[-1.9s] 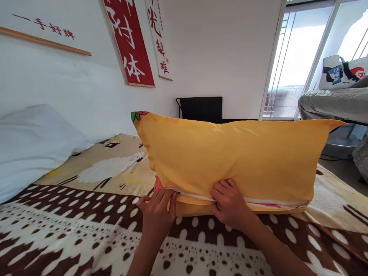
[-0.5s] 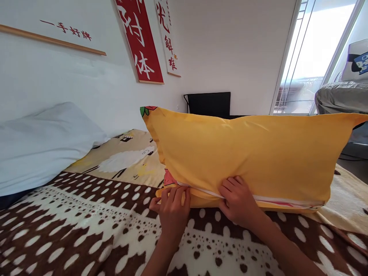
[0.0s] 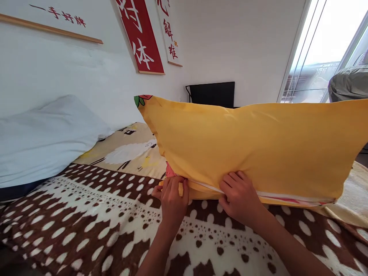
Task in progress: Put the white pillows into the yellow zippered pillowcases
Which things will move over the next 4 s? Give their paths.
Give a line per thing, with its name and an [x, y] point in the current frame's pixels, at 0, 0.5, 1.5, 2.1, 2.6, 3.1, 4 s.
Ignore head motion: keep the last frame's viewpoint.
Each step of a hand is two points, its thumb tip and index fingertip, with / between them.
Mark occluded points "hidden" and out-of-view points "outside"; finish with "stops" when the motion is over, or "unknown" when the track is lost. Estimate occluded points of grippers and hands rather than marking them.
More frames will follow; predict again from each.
pillow in yellow bunny-print pillowcase: [247, 152] [250, 152] [247, 151] [243, 153] [234, 159] [234, 199] [231, 221]
left hand: [185, 181]/[185, 183] [180, 178]/[180, 180] [178, 175]/[177, 179] [172, 176]/[175, 181] [166, 181]/[166, 191] [125, 145]/[93, 109] outside
right hand: [227, 192]/[225, 196] [227, 191]/[225, 195] [224, 197]/[222, 200] [221, 200]/[221, 203] [218, 201]/[217, 201] outside unknown

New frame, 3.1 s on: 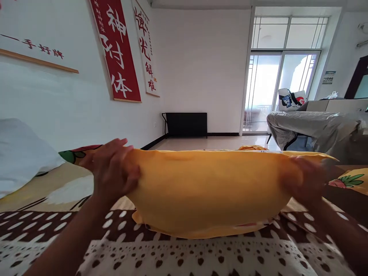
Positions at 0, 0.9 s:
pillow in yellow bunny-print pillowcase: [207, 192] [205, 200]
left hand: [134, 167]/[130, 144] [83, 93]/[77, 104]
right hand: [283, 175]/[284, 159] [311, 100]/[321, 103]

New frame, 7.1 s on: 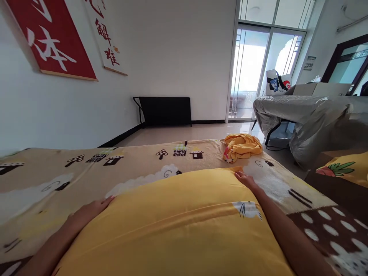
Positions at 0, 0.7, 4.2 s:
pillow in yellow bunny-print pillowcase: [175, 230] outside outside
left hand: [111, 195]/[106, 201] [141, 219]/[143, 198] [173, 190]/[169, 186]
right hand: [238, 174]/[236, 173] [218, 193]/[215, 181] [283, 184]/[281, 190]

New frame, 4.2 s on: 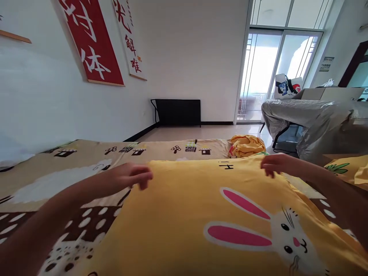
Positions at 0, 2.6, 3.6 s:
pillow in yellow bunny-print pillowcase: [210, 222] [189, 198] [198, 208]
left hand: [188, 167]/[185, 166] [144, 169]/[141, 164] [137, 205]/[140, 195]
right hand: [263, 167]/[264, 173] [257, 164]/[258, 164] [285, 202]/[279, 193]

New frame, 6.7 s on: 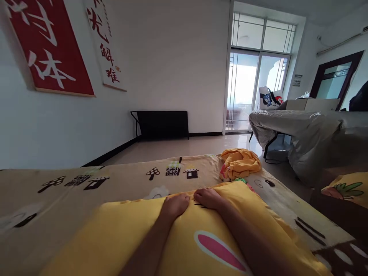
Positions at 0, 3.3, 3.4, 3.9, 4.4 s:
pillow in yellow bunny-print pillowcase: [190, 242] outside outside [182, 270] outside
left hand: [187, 200]/[187, 205] [177, 200]/[176, 204] unknown
right hand: [196, 198]/[196, 203] [185, 212]/[188, 207] [182, 201]/[187, 199] [228, 190]/[227, 192] [218, 188]/[220, 187]

